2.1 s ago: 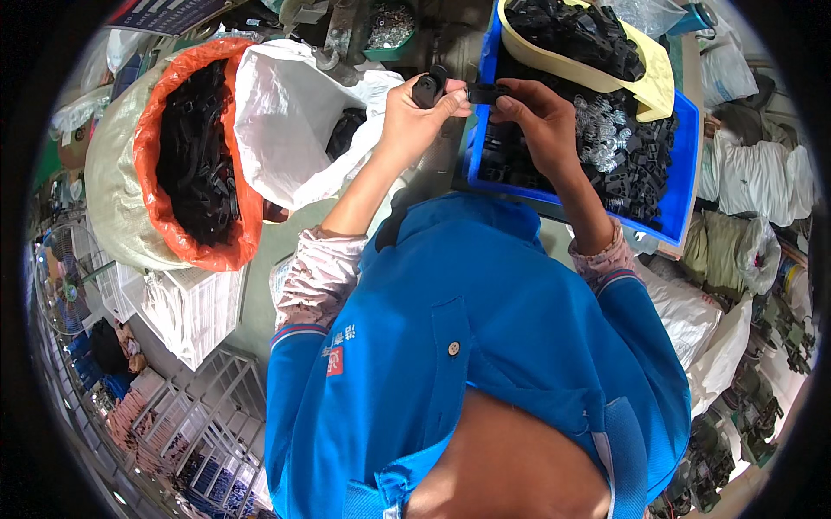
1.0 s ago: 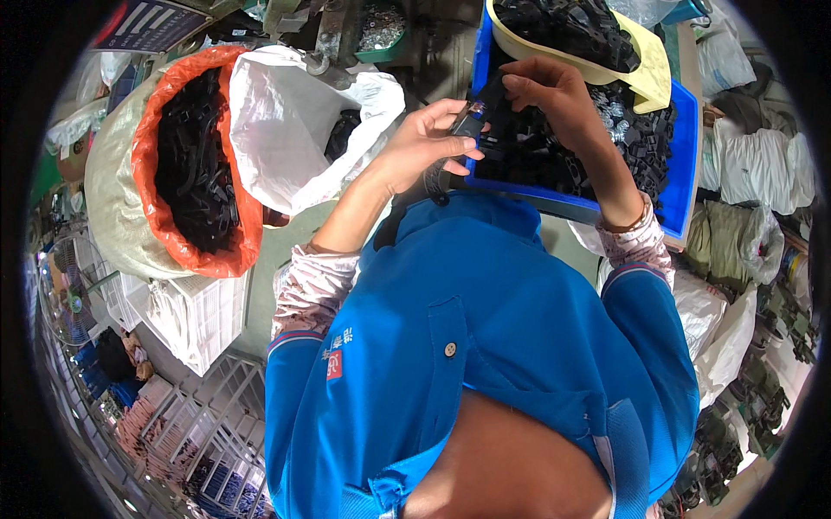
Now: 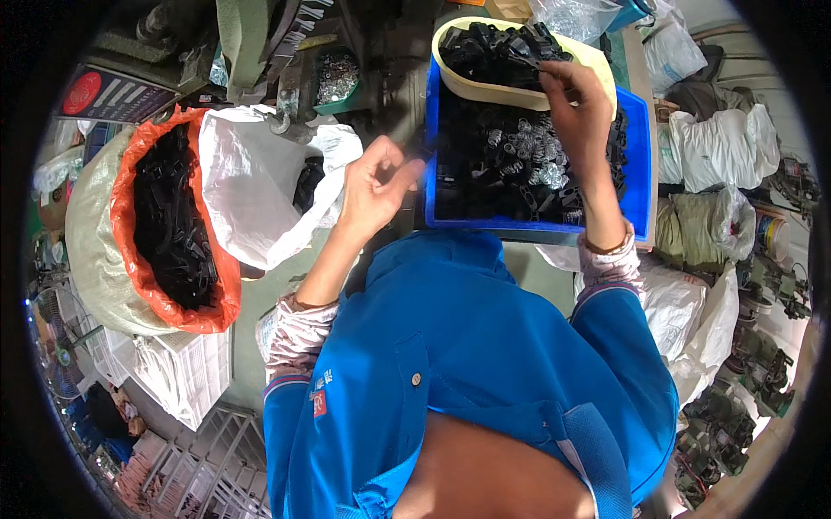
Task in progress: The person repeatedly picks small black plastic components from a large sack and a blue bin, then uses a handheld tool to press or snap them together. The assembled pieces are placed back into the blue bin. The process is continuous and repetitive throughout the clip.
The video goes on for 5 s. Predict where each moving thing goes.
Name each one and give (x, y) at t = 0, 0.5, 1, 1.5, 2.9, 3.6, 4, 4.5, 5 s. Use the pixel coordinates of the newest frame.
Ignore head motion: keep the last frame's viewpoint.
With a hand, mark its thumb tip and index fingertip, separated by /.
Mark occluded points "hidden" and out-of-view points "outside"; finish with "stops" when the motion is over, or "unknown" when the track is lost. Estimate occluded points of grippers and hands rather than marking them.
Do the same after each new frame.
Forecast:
curved black plastic handle: (396, 162) (378, 146) (311, 156) (279, 151) (252, 127) hidden hidden hidden hidden
black plastic hinge bracket: hidden (524, 42) (351, 114) (308, 126) (290, 104) hidden hidden hidden hidden
curved black plastic handle: hidden hidden hidden hidden hidden hidden hidden (214, 204) (297, 181)
left hand: (420, 167)/(403, 172) (403, 154)/(380, 160) (327, 163)/(304, 174) (287, 163)/(268, 170) (260, 136)/(255, 126) (180, 217)/(170, 210) (173, 248)/(162, 236) (227, 217)/(210, 190) (323, 169)/(314, 167)
right hand: (534, 80)/(535, 65) (540, 34)/(528, 22) (361, 120)/(356, 102) (316, 133)/(308, 117) (351, 85)/(345, 63) (378, 59)/(374, 47) (311, 90)/(310, 89) (271, 106)/(276, 103) (493, 145)/(495, 133)

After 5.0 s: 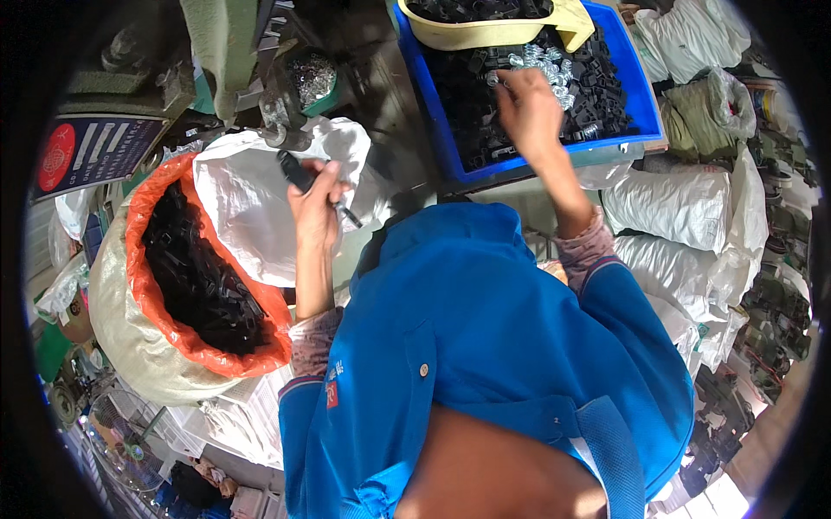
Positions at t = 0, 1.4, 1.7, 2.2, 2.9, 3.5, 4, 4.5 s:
curved black plastic handle: (312, 186) (441, 80) (391, 113) (364, 149) (340, 159) (336, 152) (349, 163) (388, 180)
small metal coil spring: (493, 79) (489, 89) (456, 128) (404, 120) (364, 141) (368, 146) (387, 116) (392, 134)
small black plastic slider: hidden (474, 88) (439, 125) (400, 135) (383, 151) (383, 131) (402, 102) (394, 110)
left hand: (334, 165)/(324, 166) (466, 97)/(465, 82) (423, 114)/(425, 108) (407, 148)/(391, 128) (377, 150)/(357, 144) (368, 153)/(364, 154) (371, 159)/(359, 140) (401, 168)/(390, 138)
right hand: (492, 87)/(490, 75) (502, 89)/(489, 78) (469, 123)/(455, 113) (416, 119)/(407, 113) (395, 139)/(381, 122) (399, 131)/(385, 116) (413, 91)/(395, 89) (406, 92)/(395, 89)

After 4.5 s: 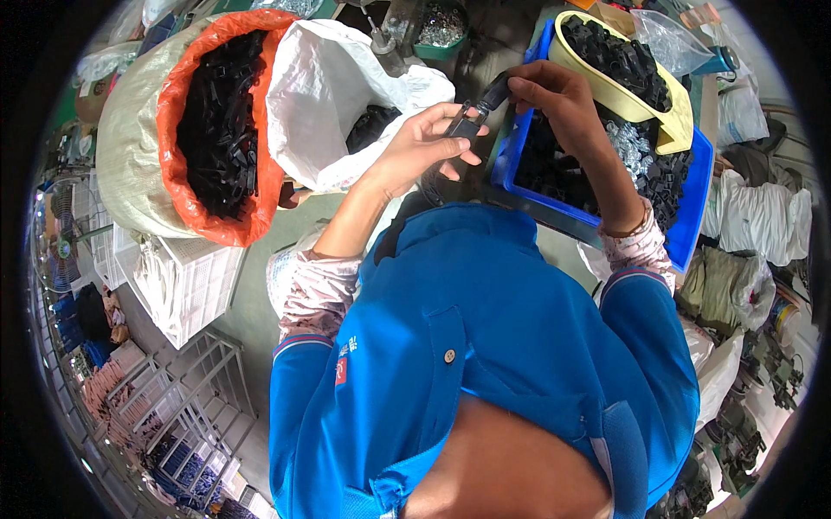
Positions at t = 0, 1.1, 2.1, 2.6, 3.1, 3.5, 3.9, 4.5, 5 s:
curved black plastic handle: (449, 145) (471, 145) (485, 123) (408, 88) (365, 87) (364, 54) (364, 41) (348, 47) (330, 72)
small black plastic slider: (495, 93) (504, 114) hidden hidden hidden hidden hidden hidden hidden
black plastic hinge bracket: hidden hidden hidden (474, 63) (405, 66) (396, 44) (410, 33) (392, 33) (361, 71)
left hand: (468, 142)/(474, 114) (494, 141)/(494, 120) (502, 128)/(479, 130) (421, 100)/(398, 107) (377, 96)/(355, 101) (361, 68)/(357, 57) (367, 51)/(375, 24) (353, 56)/(357, 45) (320, 72)/(312, 53)
right hand: (515, 86)/(507, 79) (517, 108)/(512, 101) (642, 34)/(647, 30) (500, 65)/(487, 51) (416, 75)/(410, 55) (406, 55)/(399, 35) (411, 49)/(411, 30) (461, 57)/(456, 44) (481, 45)/(483, 37)

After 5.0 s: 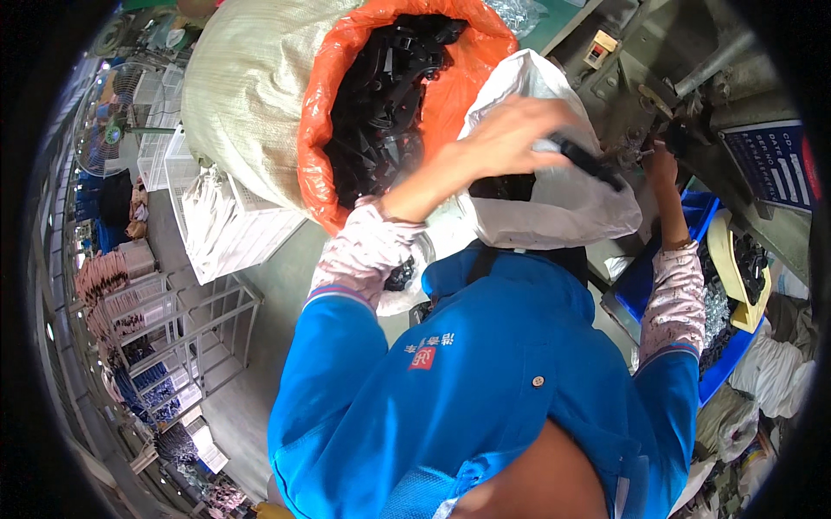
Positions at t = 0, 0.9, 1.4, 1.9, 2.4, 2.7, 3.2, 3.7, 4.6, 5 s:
curved black plastic handle: hidden (367, 92) (553, 177) (666, 247) (689, 276) (682, 273) (674, 280) (676, 278) (687, 266) (685, 275)
small metal coil spring: hidden hidden hidden (702, 295) (691, 306) (685, 303) (677, 307) (676, 310) (693, 296) (684, 305)
left hand: (562, 141)/(565, 117) (370, 102)/(372, 89) (545, 187)/(558, 147) (675, 274)/(676, 263) (691, 304)/(694, 294) (686, 302)/(684, 295) (678, 305)/(676, 299) (680, 304)/(677, 299) (695, 290)/(690, 286) (690, 302)/(683, 297)
right hand: (645, 152)/(648, 143) (642, 151)/(635, 147) (624, 151)/(625, 147) (698, 292)/(705, 295) (699, 311)/(693, 299) (690, 309)/(688, 296) (681, 313)/(674, 303) (679, 316)/(679, 304) (697, 317)/(706, 310) (687, 310)/(687, 304)

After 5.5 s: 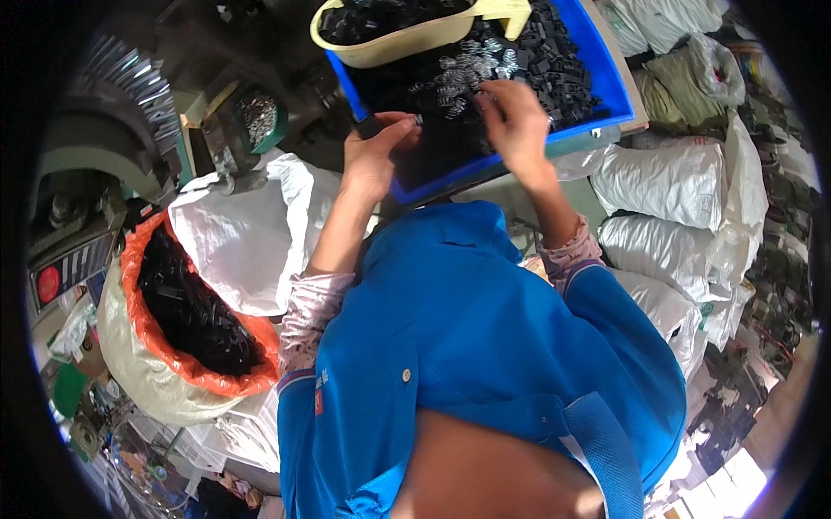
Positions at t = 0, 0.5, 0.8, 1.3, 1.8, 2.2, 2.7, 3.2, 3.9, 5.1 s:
curved black plastic handle: (366, 126) (352, 123) (329, 131) (290, 187) (323, 209) (343, 210) (354, 202) (350, 178) (301, 162) (247, 198)
small metal coil spring: (417, 121) (414, 116) (377, 110) (306, 175) (313, 155) (330, 170) hidden hidden hidden hidden
small black plastic slider: hidden (561, 79) (418, 93) (319, 155) (323, 139) (326, 147) (338, 169) (344, 157) hidden hidden
black plastic hinge bracket: hidden hidden hidden hidden hidden hidden hidden hidden (299, 103) (232, 182)
left hand: (406, 122)/(406, 116) (403, 123)/(401, 112) (367, 123)/(362, 116) (298, 177)/(296, 177) (292, 201)/(298, 182) (332, 206)/(332, 176) (346, 198)/(343, 174) (345, 176)/(336, 185) (295, 189)/(289, 206) (226, 222)/(210, 196)
right hand: (492, 93)/(493, 84) (570, 80)/(564, 67) (439, 92)/(421, 86) (332, 153)/(316, 142) (330, 131)/(319, 123) (329, 133)/(320, 130) (344, 160)/(340, 153) (356, 146)/(342, 137) (296, 75)/(298, 78) (249, 183)/(229, 170)

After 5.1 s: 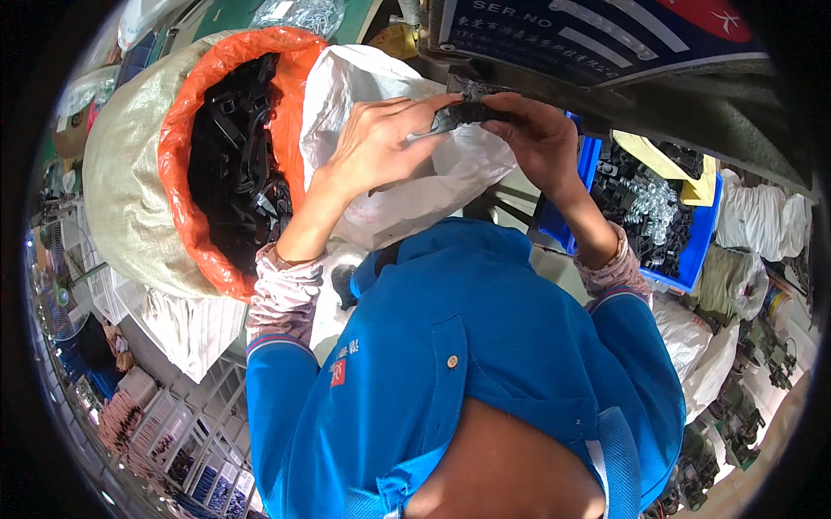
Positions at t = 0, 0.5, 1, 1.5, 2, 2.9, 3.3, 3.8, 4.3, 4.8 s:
curved black plastic handle: (432, 125) (436, 103) (430, 98) (441, 92) (370, 153) hidden hidden hidden hidden hidden
black plastic hinge bracket: (475, 113) (477, 95) (471, 91) (480, 92) hidden hidden hidden hidden hidden hidden
curved black plastic handle: hidden hidden hidden hidden hidden (319, 173) (483, 179) (610, 157) (601, 162) (567, 176)
small metal coil spring: hidden hidden hidden hidden hidden hidden hidden hidden (652, 203) (602, 191)
left hand: (437, 139)/(453, 102) (441, 114)/(451, 85) (424, 113)/(423, 95) (433, 115)/(429, 98) (263, 107)/(246, 104) (304, 199)/(315, 150) (475, 190)/(484, 158) (607, 168)/(604, 148) (606, 175)/(612, 157) (585, 198)/(596, 165)
right hand: (490, 131)/(489, 103) (485, 115)/(487, 88) (495, 96)/(489, 82) (507, 86)/(500, 68) (523, 66)/(526, 52) (447, 83)/(448, 84) (619, 205)/(624, 197) (620, 176)/(624, 179) (650, 210)/(649, 205) (615, 195)/(610, 184)

